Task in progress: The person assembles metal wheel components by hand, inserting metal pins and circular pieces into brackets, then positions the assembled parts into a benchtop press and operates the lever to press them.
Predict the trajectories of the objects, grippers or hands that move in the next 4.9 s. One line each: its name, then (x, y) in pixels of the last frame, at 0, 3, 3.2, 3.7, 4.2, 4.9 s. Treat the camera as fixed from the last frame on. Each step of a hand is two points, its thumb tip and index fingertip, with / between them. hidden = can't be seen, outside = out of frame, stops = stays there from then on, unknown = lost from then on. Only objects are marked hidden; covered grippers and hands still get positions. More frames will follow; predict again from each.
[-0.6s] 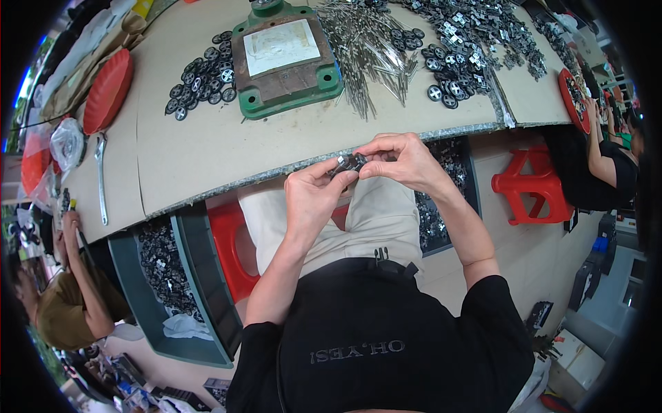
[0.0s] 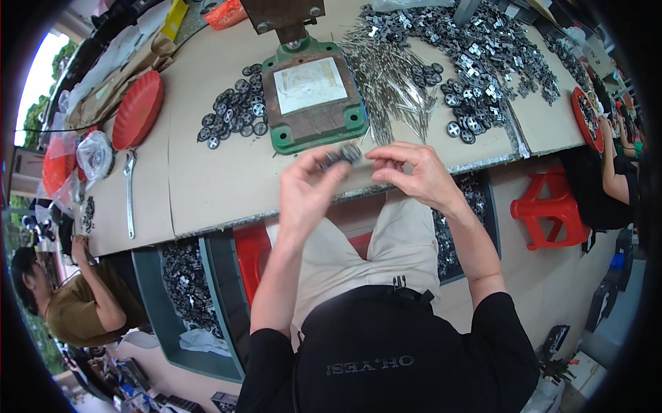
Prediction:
left hand: (345, 166)/(338, 153) (213, 148)/(201, 141) (214, 148)/(203, 139) (334, 165)/(342, 148) (342, 171)/(353, 152) (337, 163)/(351, 150)
right hand: (377, 174)/(371, 161) (410, 106)/(407, 98) (422, 130)/(422, 125) (407, 129)/(405, 124) (369, 154)/(364, 146) (392, 126)/(387, 110)

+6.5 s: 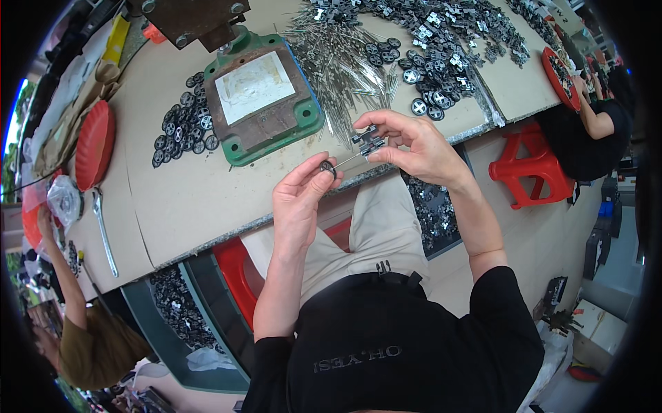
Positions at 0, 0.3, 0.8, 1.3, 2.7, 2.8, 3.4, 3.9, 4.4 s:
black wheel with silver spokes: (328, 169) (325, 168) (326, 170) (328, 173) (326, 177) (329, 176) (337, 183) (324, 170) (252, 99)
dark metal bracket: (369, 141) (367, 140) (367, 143) (365, 147) (332, 164) (336, 165) (346, 170) (335, 162) (248, 89)
black wheel with silver spokes: hidden hidden hidden hidden (415, 107) (406, 110) (370, 160) (358, 152) (254, 77)
left hand: (325, 172)/(324, 153) (327, 174)/(322, 153) (330, 179)/(324, 157) (327, 179)/(326, 163) (315, 175)/(323, 159) (318, 175)/(326, 157) (331, 181)/(338, 161) (332, 179)/(327, 159) (254, 97)/(248, 84)
right hand: (374, 155)/(360, 123) (372, 156)/(357, 124) (373, 159)/(354, 124) (370, 157)/(352, 124) (420, 118)/(407, 97) (412, 124)/(398, 99) (379, 175)/(357, 148) (360, 168)/(349, 156) (337, 136)/(332, 121)

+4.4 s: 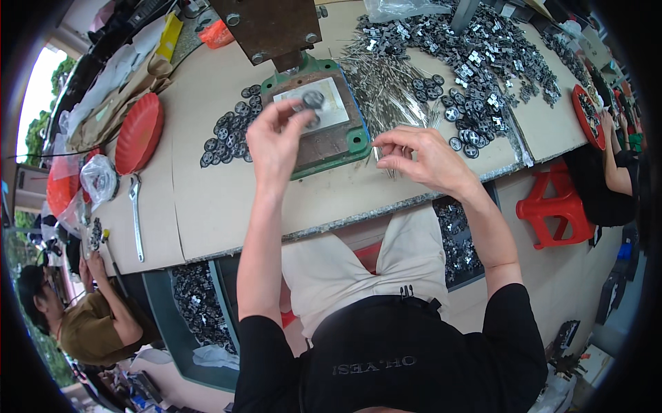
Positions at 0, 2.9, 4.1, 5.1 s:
left hand: (311, 118)/(306, 105) (178, 216)/(166, 201) (341, 186)/(342, 166) (343, 186)/(347, 169)
right hand: (383, 165)/(380, 150) outside (409, 153)/(410, 151) (361, 183)/(359, 176)

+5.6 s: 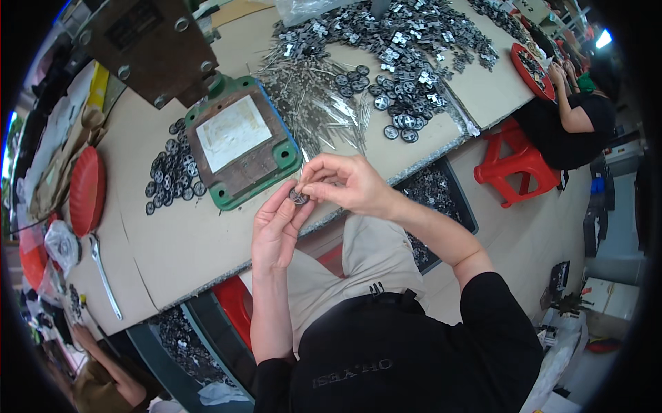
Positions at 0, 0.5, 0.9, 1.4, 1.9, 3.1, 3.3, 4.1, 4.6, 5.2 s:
black wheel with silver spokes: (299, 195) (295, 194) (304, 191) (306, 195) (313, 201) (316, 201) (315, 198) (305, 198) (315, 202) (317, 203)
thin metal axle pin: (302, 183) (301, 181) (315, 178) (319, 179) (324, 181) (322, 189) (323, 185) (316, 182) (331, 185) (335, 188)
dark metal bracket: hidden (395, 48) (339, 146) (332, 154) (340, 167) (320, 186) (323, 180) (315, 186) (325, 192) (328, 192)
black wheel with silver spokes: hidden hidden hidden hidden hidden hidden hidden (378, 100) (344, 173) (344, 180)
left hand: (287, 201)/(291, 180) (283, 199)/(288, 179) (296, 197)/(296, 179) (298, 199)/(300, 182) (300, 202)/(307, 187) (314, 210)/(307, 193) (312, 205)/(304, 186) (296, 202)/(300, 182) (308, 204)/(312, 184) (315, 208)/(312, 186)
right hand: (311, 189)/(304, 178) (392, 53)/(390, 42) (352, 145)/(336, 138) (342, 157)/(330, 143) (343, 164)/(330, 154) (330, 191)/(321, 167) (331, 184)/(325, 167) (382, 107)/(376, 90) (352, 187)/(331, 165) (348, 190)/(332, 172)

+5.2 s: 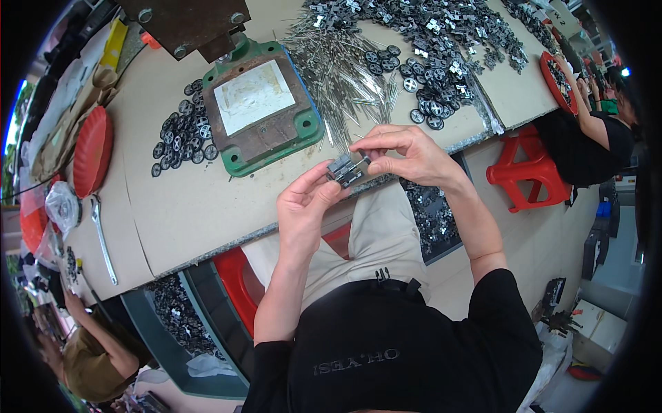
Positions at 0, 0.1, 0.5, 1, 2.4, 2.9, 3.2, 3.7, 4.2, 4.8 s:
black wheel with silver spokes: (334, 179) (333, 179) (328, 182) (249, 93) hidden hidden hidden hidden hidden hidden
dark metal bracket: (346, 168) (344, 168) (337, 177) (241, 86) hidden hidden hidden hidden hidden hidden
black wheel with silver spokes: (365, 158) (363, 156) (355, 169) (245, 75) hidden hidden hidden hidden hidden hidden
left hand: (331, 184)/(331, 161) (334, 184)/(330, 162) (338, 181)/(331, 154) (245, 87)/(237, 80) (241, 91)/(231, 86) (242, 87)/(233, 81) (216, 97)/(207, 92) (217, 91)/(213, 89) (160, 197)/(152, 183) (141, 259)/(131, 254)
right hand: (369, 169)/(354, 149) (366, 166)/(356, 153) (354, 175)/(355, 164) (359, 132)/(357, 120) unknown

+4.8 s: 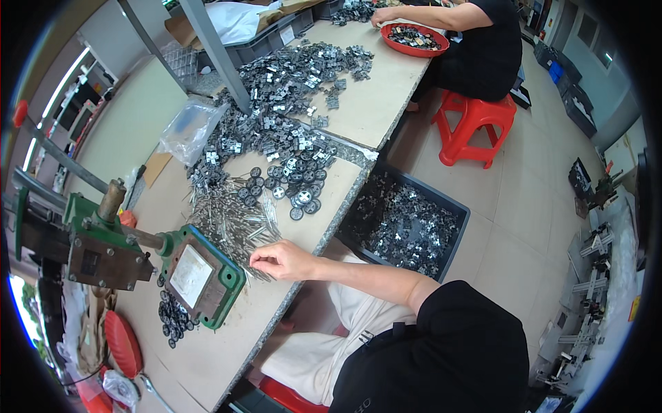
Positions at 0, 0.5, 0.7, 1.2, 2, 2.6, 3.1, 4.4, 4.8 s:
black wheel with silver spokes: hidden hidden hidden hidden hidden hidden hidden (383, 89) (340, 126)
left hand: (195, 404)/(187, 404) (172, 337)/(166, 335) (174, 337)/(171, 335) (173, 333)/(170, 333) (171, 341)/(170, 345) (170, 341)/(169, 344) (169, 340)/(170, 344) (168, 339)/(166, 341) (169, 346)/(168, 347)
right hand: (257, 265)/(253, 262) (258, 259)/(257, 257) (256, 253)/(254, 252) (255, 247)/(253, 245) (395, 56)/(385, 59) (401, 56)/(388, 59) (407, 69)/(391, 70) (383, 91)/(384, 87) (345, 122)/(341, 125)

